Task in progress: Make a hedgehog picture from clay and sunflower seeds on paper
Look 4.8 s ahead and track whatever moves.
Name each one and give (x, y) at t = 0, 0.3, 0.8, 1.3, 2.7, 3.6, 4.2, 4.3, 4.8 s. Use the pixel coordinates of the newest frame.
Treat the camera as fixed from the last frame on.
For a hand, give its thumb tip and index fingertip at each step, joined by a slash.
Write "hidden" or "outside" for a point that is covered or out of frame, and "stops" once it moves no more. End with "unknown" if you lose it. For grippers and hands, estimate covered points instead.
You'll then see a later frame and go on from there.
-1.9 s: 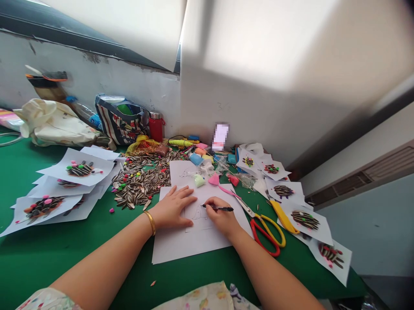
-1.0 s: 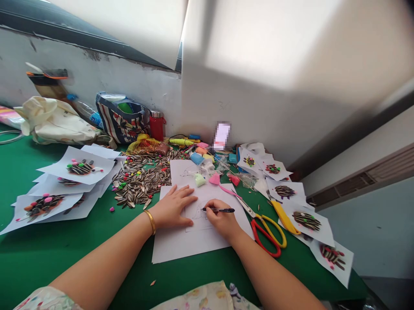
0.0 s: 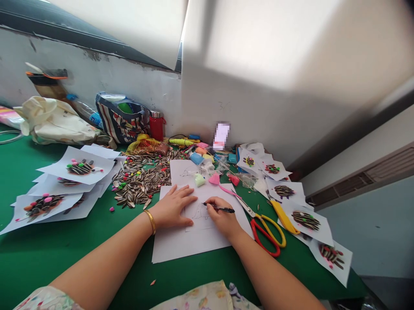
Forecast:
right hand: (209, 205)/(205, 204) (210, 206)/(207, 206) (211, 206)/(207, 207) (211, 208)/(207, 208) (210, 212)/(206, 213) (213, 210)/(209, 211) (213, 213)/(209, 214) stops

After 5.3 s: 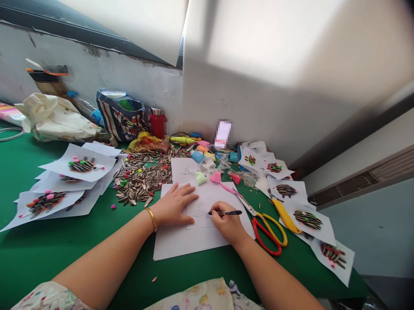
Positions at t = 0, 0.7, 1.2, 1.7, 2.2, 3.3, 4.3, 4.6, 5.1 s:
right hand: (215, 212)/(211, 214) (215, 211)/(210, 212) (216, 211)/(212, 213) (217, 212)/(213, 215) (215, 209)/(212, 211) (214, 207)/(210, 207) (213, 206)/(209, 203) stops

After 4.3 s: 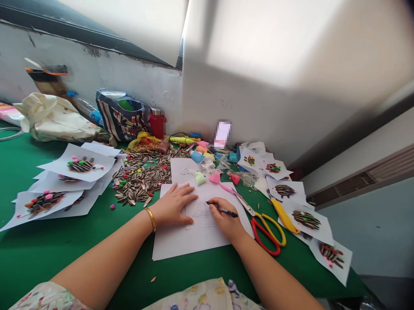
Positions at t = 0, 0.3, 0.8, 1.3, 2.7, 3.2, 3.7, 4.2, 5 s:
right hand: (212, 206)/(208, 203) (212, 206)/(208, 203) (214, 205)/(210, 201) (215, 205)/(211, 203) (216, 208)/(212, 209) (217, 209)/(213, 211) (218, 210)/(215, 211) stops

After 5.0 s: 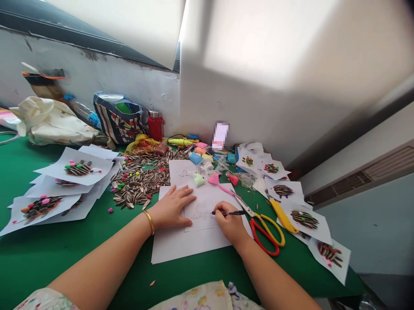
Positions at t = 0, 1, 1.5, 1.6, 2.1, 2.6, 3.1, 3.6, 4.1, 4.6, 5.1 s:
right hand: (219, 211)/(215, 213) (217, 209)/(213, 210) (217, 208)/(213, 208) (216, 208)/(212, 208) (216, 207)/(212, 206) (216, 206)/(212, 205) (215, 206)/(210, 204) (215, 205)/(211, 202) (218, 203)/(214, 202) (217, 205)/(213, 204) (218, 206)/(214, 206)

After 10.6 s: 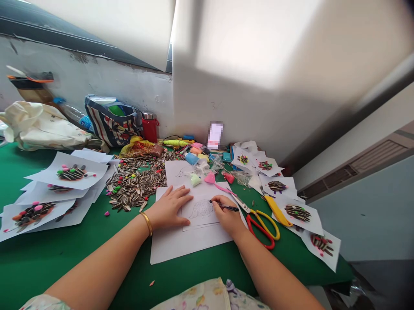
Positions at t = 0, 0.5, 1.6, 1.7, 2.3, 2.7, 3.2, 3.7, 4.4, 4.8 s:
black pen: (224, 206) (225, 205) (227, 206) (227, 206) (224, 210) hidden hidden hidden (232, 215) (232, 215)
small plastic bag of white clay: hidden hidden hidden hidden hidden hidden hidden hidden (201, 166) (201, 175)
right hand: (216, 202)/(211, 201) (217, 203)/(213, 204) (219, 206)/(216, 209) (219, 207)/(216, 209) (229, 201)/(220, 194) (228, 199)/(221, 194) (228, 199)/(220, 193) (218, 199)/(214, 193) (206, 165)/(202, 161) (208, 181)/(203, 171)

